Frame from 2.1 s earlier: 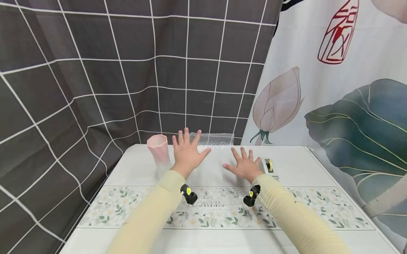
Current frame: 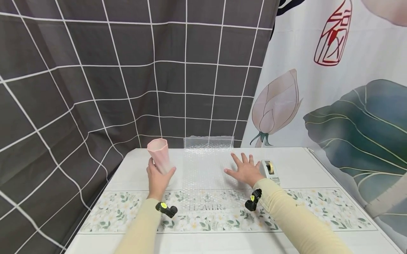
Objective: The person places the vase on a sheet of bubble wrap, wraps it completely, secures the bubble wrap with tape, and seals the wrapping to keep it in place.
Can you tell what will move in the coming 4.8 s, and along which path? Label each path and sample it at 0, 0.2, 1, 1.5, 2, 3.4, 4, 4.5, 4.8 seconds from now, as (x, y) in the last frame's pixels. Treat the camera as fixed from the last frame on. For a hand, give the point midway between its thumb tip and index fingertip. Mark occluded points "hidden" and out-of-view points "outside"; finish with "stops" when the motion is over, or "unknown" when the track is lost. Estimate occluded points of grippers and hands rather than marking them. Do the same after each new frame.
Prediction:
pink and white vase: (161, 158) (161, 158) (164, 156) (182, 150) (199, 150) (220, 170) (217, 173) stops
left hand: (165, 163) (166, 166) (168, 164) (181, 158) (193, 157) (210, 173) stops

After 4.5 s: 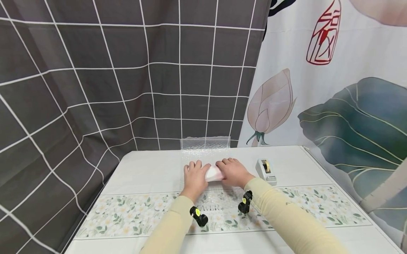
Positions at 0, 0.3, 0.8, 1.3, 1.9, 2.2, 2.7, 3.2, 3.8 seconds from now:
left hand: (209, 174) (209, 175) (209, 176) (210, 177) (210, 176) (214, 179) (217, 188) (216, 191) (215, 188)
right hand: (222, 174) (222, 175) (222, 176) (223, 177) (220, 175) (223, 182) (224, 190) (224, 190) (223, 182)

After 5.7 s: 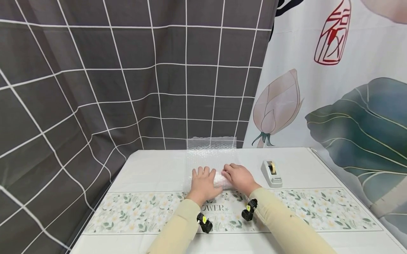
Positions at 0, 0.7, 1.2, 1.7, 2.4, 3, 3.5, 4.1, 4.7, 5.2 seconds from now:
pink and white vase: (220, 181) (219, 186) (219, 188) (217, 190) (217, 189) (217, 192) (216, 192) (216, 194) (215, 194) (211, 193)
clear bubble wrap sheet: (214, 169) (212, 171) (211, 173) (210, 173) (211, 175) (214, 178) (213, 178) (212, 180) stops
left hand: (221, 179) (219, 188) (219, 191) (217, 196) (220, 187) (214, 195) (213, 196) (213, 199) (211, 193) (200, 188)
right hand: (226, 174) (227, 177) (226, 177) (224, 190) (224, 191) (226, 195) (224, 188) (229, 194) stops

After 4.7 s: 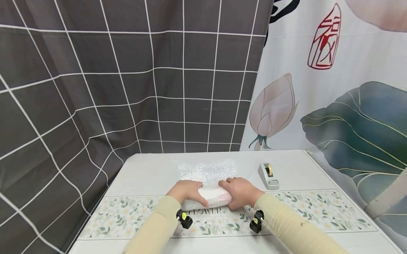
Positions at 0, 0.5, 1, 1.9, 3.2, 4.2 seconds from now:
left hand: (208, 196) (198, 191) (205, 193) (205, 198) (211, 197) (208, 197)

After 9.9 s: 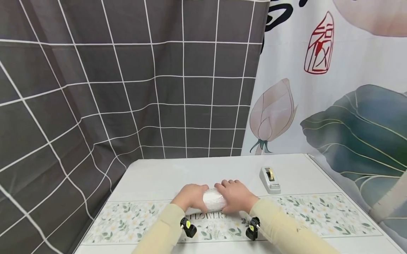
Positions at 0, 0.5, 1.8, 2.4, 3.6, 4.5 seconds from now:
pink and white vase: (214, 200) (213, 200) (216, 189) stops
clear bubble wrap sheet: (214, 200) (213, 200) (217, 189) stops
left hand: (208, 205) (208, 206) (210, 189) stops
right hand: (222, 199) (225, 200) (231, 180) (280, 168) (284, 177) (286, 177)

